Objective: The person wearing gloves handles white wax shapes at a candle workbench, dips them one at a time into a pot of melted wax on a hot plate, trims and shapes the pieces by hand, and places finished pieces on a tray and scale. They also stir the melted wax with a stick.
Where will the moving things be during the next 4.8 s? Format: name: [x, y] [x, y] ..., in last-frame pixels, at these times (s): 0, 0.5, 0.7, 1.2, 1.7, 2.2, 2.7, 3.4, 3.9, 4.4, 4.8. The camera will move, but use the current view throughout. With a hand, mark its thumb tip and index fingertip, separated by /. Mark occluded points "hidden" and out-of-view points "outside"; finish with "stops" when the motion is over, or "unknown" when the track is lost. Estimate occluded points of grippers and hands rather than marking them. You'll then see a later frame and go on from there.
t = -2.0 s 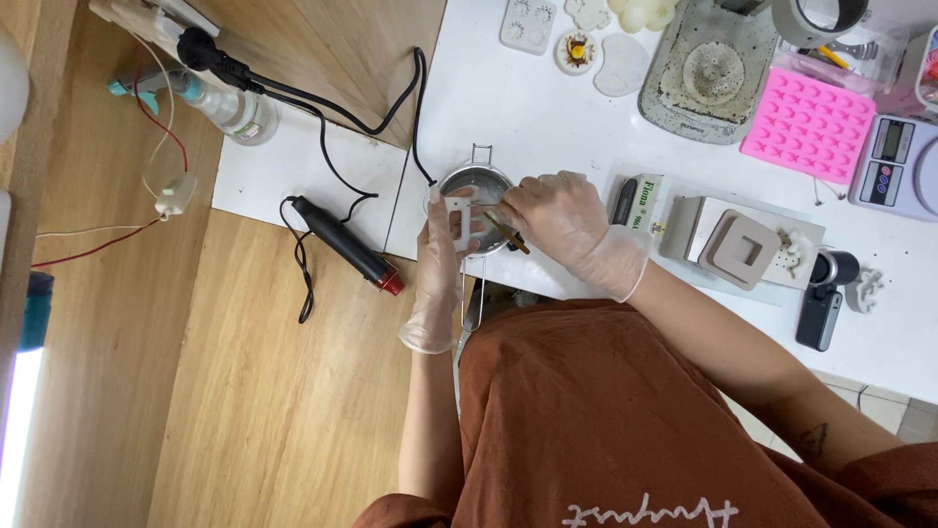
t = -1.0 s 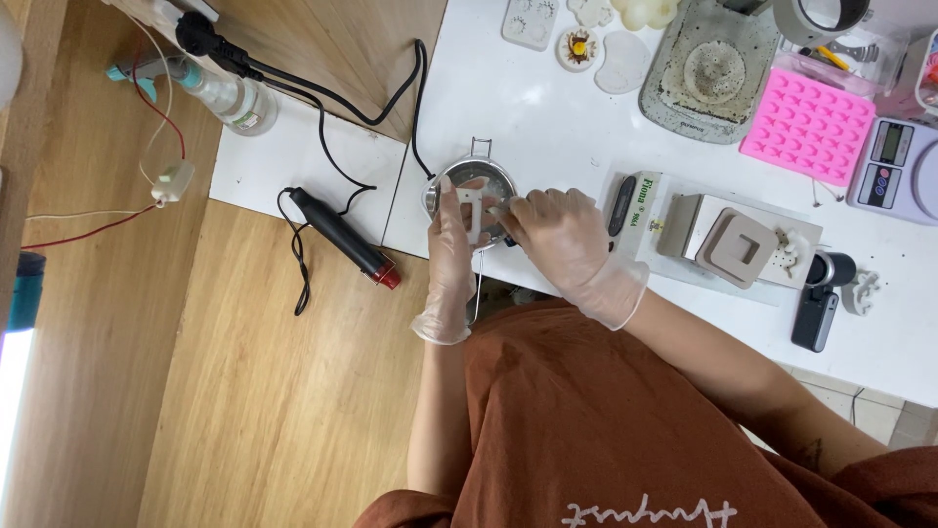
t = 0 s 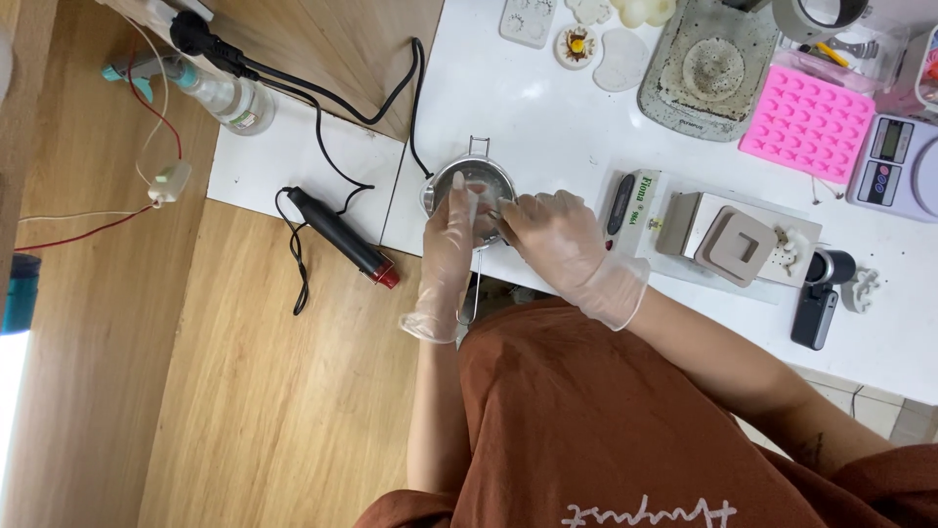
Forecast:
white square wax frame: [469, 216] [462, 213] [471, 207] [462, 224] [443, 214] [450, 216] [460, 217] stops
gold-handled craft knife: [501, 217] [520, 202] [505, 215] [519, 217] [533, 215] [514, 211] [504, 211] stops
left hand: [456, 179]/[487, 192] [437, 184]/[479, 186] [469, 182]/[485, 191] [450, 189]/[479, 203] [402, 187]/[460, 173] [414, 186]/[470, 179] [428, 184]/[480, 182] [430, 184]/[482, 185] [442, 184]/[487, 186] stops

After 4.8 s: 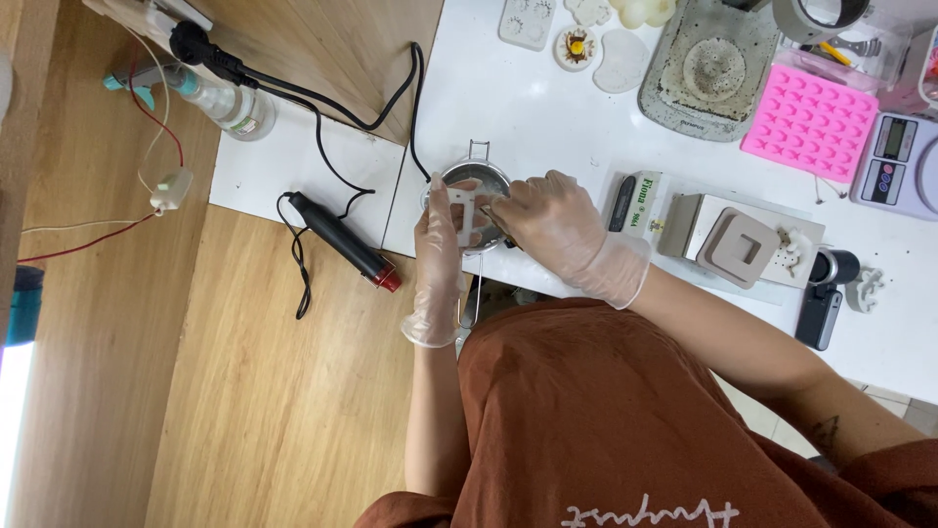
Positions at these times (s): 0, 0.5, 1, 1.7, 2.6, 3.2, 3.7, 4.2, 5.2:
white square wax frame: [460, 216] [456, 226] [454, 226] [460, 229] [443, 227] [444, 226] [443, 222] [459, 217] [615, 239]
gold-handled craft knife: [494, 208] [490, 207] [486, 205] [489, 210] [512, 224] [511, 211] [520, 212] [538, 211] outside
left hand: [437, 182]/[478, 188] [433, 194]/[469, 201] [431, 195]/[466, 202] [439, 197]/[471, 205] [405, 201]/[456, 185] [407, 200]/[456, 187] [410, 194]/[451, 182] [478, 196]/[448, 169] [601, 200]/[626, 200]
right hand: [496, 214]/[511, 213] [487, 222]/[499, 212] [478, 229]/[489, 212] [481, 228]/[488, 215] [492, 228]/[514, 223] [497, 208]/[509, 225] [504, 203]/[518, 215] [529, 215]/[546, 213] outside

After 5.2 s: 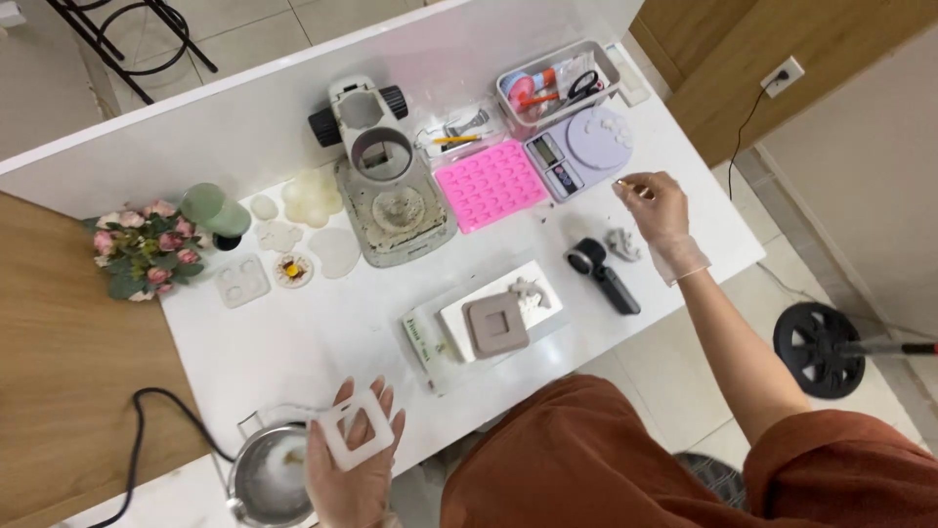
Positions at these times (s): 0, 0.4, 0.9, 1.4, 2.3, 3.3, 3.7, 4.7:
white square wax frame: [356, 430] [421, 379] [450, 385] [437, 451] outside outside outside [500, 360]
gold-handled craft knife: [633, 186] [536, 189] [508, 133] [461, 112] hidden hidden hidden hidden
left hand: [307, 423]/[349, 387] [377, 378]/[403, 348] [404, 392]/[423, 356] [392, 481]/[403, 416] outside outside outside [461, 364]/[479, 324]
right hand: [616, 188]/[622, 184] [533, 195]/[533, 191] [502, 139]/[505, 131] [462, 123]/[460, 117] [371, 423]/[371, 424] [370, 416]/[375, 442] [428, 516]/[441, 519] [545, 283]/[528, 261]

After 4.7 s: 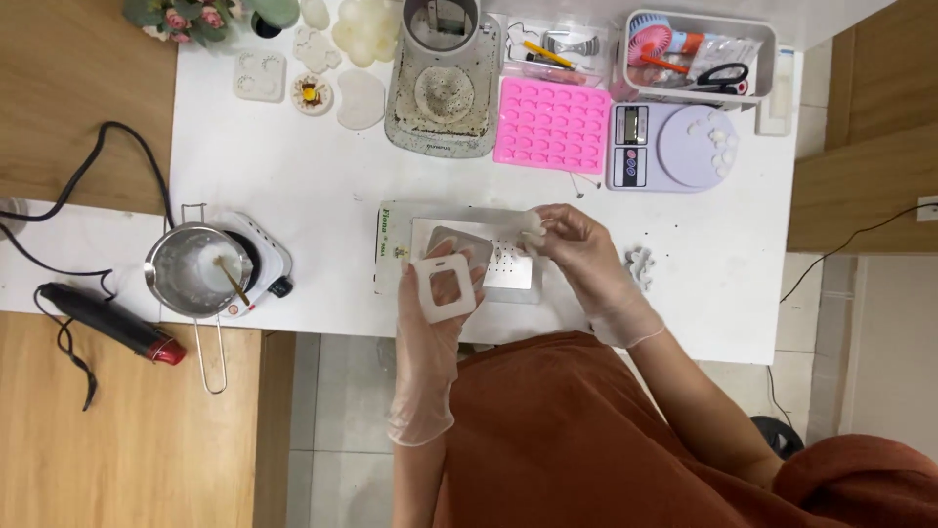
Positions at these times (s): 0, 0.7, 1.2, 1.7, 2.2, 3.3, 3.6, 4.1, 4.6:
white square wax frame: [446, 287] [462, 256] [458, 273] [495, 283] [459, 280] [469, 263] stops
small white wax figure: [531, 230] [508, 240] [534, 234] [532, 261] [550, 238] [514, 247] stops
left hand: [406, 269]/[448, 244] [474, 240]/[491, 220] [442, 254]/[483, 226] [508, 271]/[523, 267] [410, 248]/[477, 225] [443, 267]/[479, 236] stops
right hand: [533, 245]/[533, 215] [502, 262]/[506, 224] [529, 250]/[539, 215] [531, 277]/[539, 244] [540, 254]/[550, 214] [516, 263]/[517, 232] [518, 264]/[519, 235] [518, 267]/[522, 241] [518, 267]/[521, 244]

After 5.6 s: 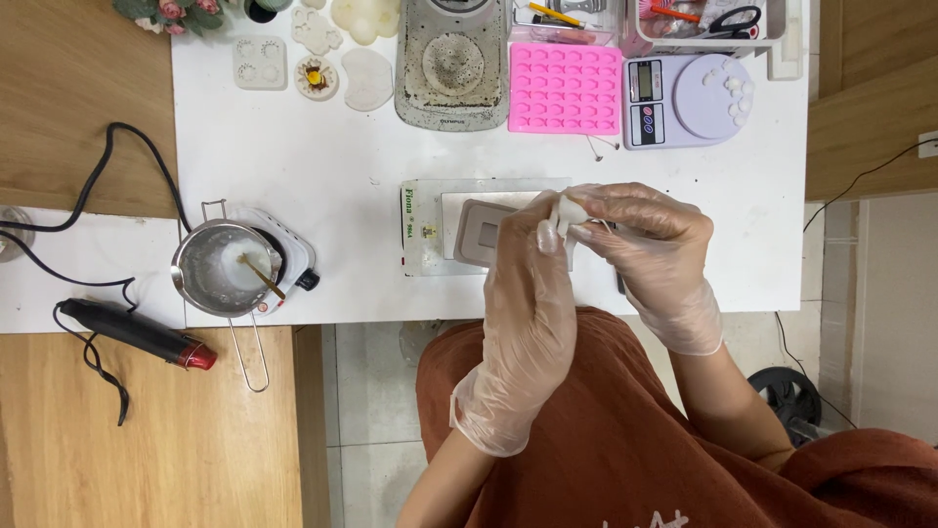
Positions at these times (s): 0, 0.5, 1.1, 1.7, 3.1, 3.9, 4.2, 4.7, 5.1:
white square wax frame: [555, 227] [585, 261] [524, 236] [533, 228] [516, 233] [521, 237] [525, 235] [513, 231] [507, 236]
small white wax figure: [570, 213] [589, 203] [544, 197] [539, 194] [521, 206] [531, 205] [528, 206] [526, 199] [525, 209]
left hand: [548, 230]/[554, 194] [633, 261]/[550, 187] [514, 245]/[520, 196] [521, 230]/[516, 188] [472, 198]/[514, 179] [491, 203]/[518, 204] [507, 200]/[533, 208] [475, 198]/[516, 196] [465, 200]/[515, 202]
right hand: [577, 231]/[580, 211] [588, 223]/[592, 197] [565, 204]/[556, 185] [557, 204]/[553, 189] [533, 213]/[531, 209] [551, 209]/[544, 199] [551, 213]/[547, 200] [546, 212]/[539, 192] [548, 221]/[539, 203]

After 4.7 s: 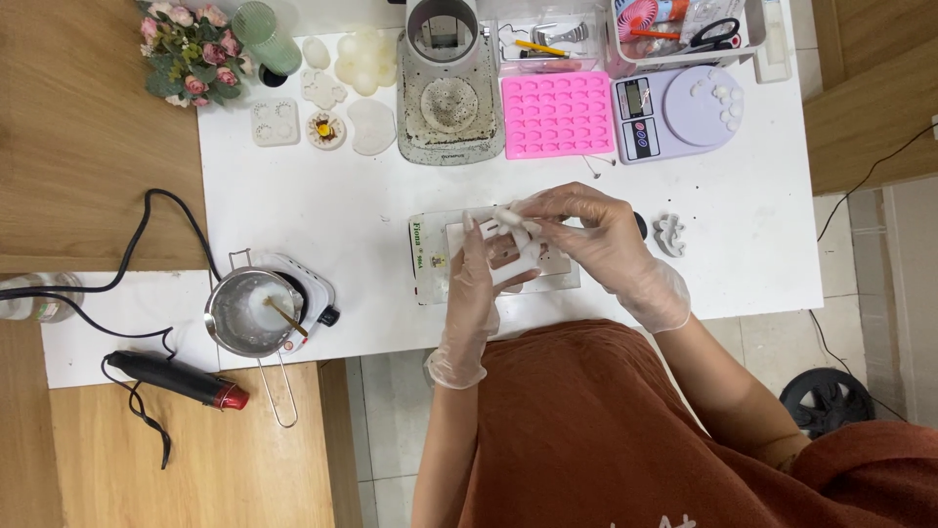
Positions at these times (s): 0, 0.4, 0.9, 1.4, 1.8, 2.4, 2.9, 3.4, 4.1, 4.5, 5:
white square wax frame: [506, 249] [500, 254] [503, 255] [508, 251] [511, 250] [521, 254] [524, 260] [522, 264] [522, 266] [512, 261] [522, 252]
small white wax figure: [513, 219] [513, 228] [520, 229] [517, 225] [521, 221] [527, 225] [523, 232] [523, 237] [534, 245] [527, 239] [533, 252]
left hand: [465, 221]/[507, 216] [456, 225]/[507, 221] [498, 220]/[521, 226] [495, 218]/[521, 226] [495, 230]/[508, 222] [507, 262]/[521, 273] [516, 252]/[529, 249] [526, 259]/[529, 255] [524, 260]/[527, 257] [515, 256]/[520, 255] [515, 245]/[531, 256]
right hand: [533, 229]/[524, 211] [536, 238]/[526, 221] [537, 243]/[523, 225] [541, 228]/[531, 216] [533, 242]/[527, 207] [532, 219]/[526, 216] [529, 227]/[524, 227] [526, 234]/[523, 234] [536, 220]/[524, 221] [541, 246]/[529, 207] [525, 264]/[530, 235]

